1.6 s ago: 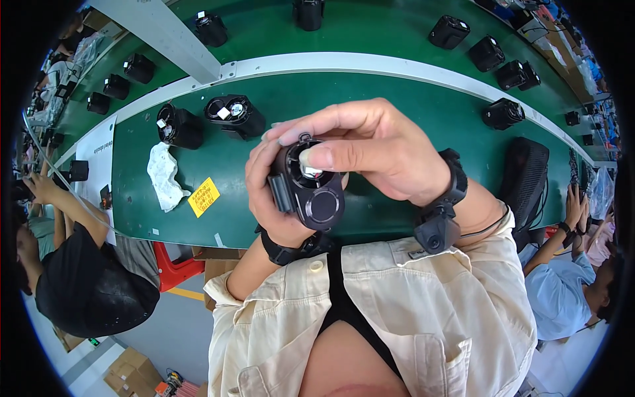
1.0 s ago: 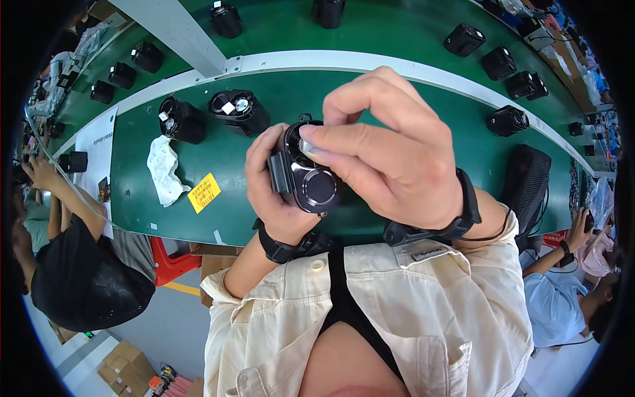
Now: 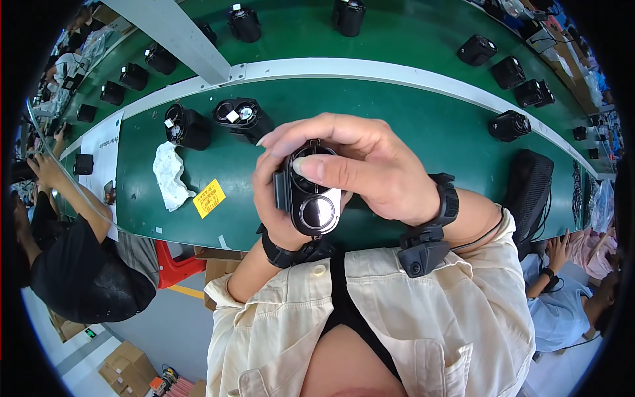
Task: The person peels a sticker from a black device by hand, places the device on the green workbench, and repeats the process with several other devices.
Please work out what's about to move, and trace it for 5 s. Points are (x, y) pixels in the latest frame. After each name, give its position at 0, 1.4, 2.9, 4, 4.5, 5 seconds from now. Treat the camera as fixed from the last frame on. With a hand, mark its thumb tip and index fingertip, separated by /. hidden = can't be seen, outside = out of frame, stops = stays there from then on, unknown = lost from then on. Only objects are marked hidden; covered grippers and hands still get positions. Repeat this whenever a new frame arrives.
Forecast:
black oval-topped device: (312, 191) (365, 101) (487, 56) stops
black oval-topped device: (348, 17) (348, 17) (319, 179) (321, 179) (316, 175) (312, 171)
left hand: (348, 194)/(282, 147) (356, 178)/(293, 118) (351, 184)/(297, 128) (349, 178)/(305, 132) (340, 171)/(296, 129) (334, 166)/(292, 130)
right hand: (308, 162)/(271, 145) (341, 135)/(342, 79) (347, 183)/(346, 160) (332, 161)/(328, 147) (357, 156)/(339, 136) (353, 164)/(336, 142)

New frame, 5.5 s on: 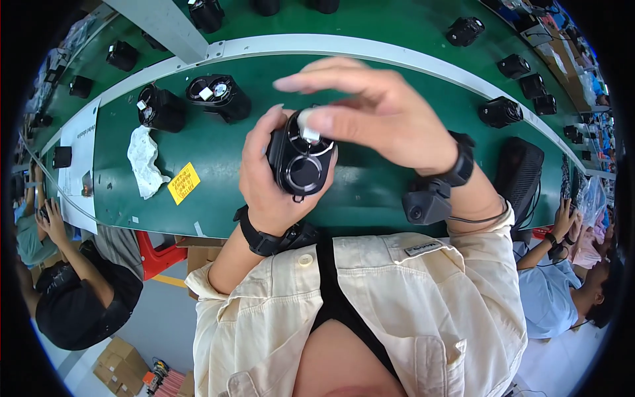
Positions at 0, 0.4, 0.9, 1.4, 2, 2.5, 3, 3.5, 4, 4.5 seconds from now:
black oval-topped device: (302, 154) (302, 156) (308, 130) (410, 13) (431, 18) stops
black oval-topped device: (324, 4) (324, 4) (324, 4) (324, 4) (311, 134) (314, 167) (287, 144) stops
left hand: (331, 153)/(275, 107) (329, 155)/(260, 105) (334, 151)/(263, 91) (332, 150)/(254, 91) (346, 180)/(279, 82) (353, 198)/(319, 111) (319, 142)/(264, 98) (315, 139)/(260, 101) stops
right hand: (314, 115)/(287, 84) (297, 128)/(267, 114) (301, 103)/(278, 102) outside (339, 165)/(276, 86) (331, 152)/(333, 135) (307, 121)/(312, 112) (327, 127)/(319, 103) (326, 128)/(322, 112) (320, 106)/(311, 86)

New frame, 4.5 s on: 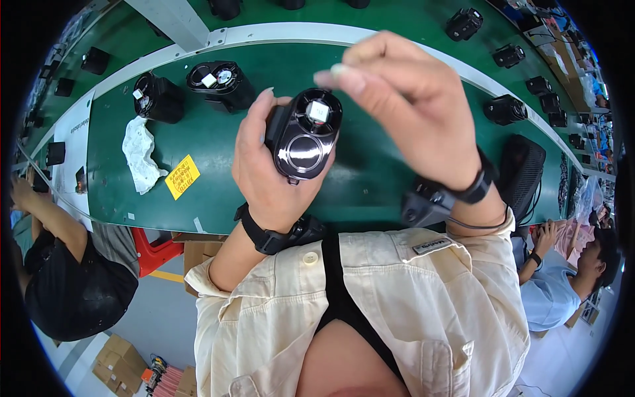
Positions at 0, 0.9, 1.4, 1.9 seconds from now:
black oval-topped device: (306, 136) (295, 148) (303, 158) (311, 133)
left hand: (324, 132)/(269, 88) (331, 145)/(256, 98) (334, 146)/(261, 100) (345, 154)/(254, 82)
right hand: (337, 96)/(327, 74) (312, 108)/(267, 98) (313, 126)/(271, 110) (322, 94)/(289, 91)

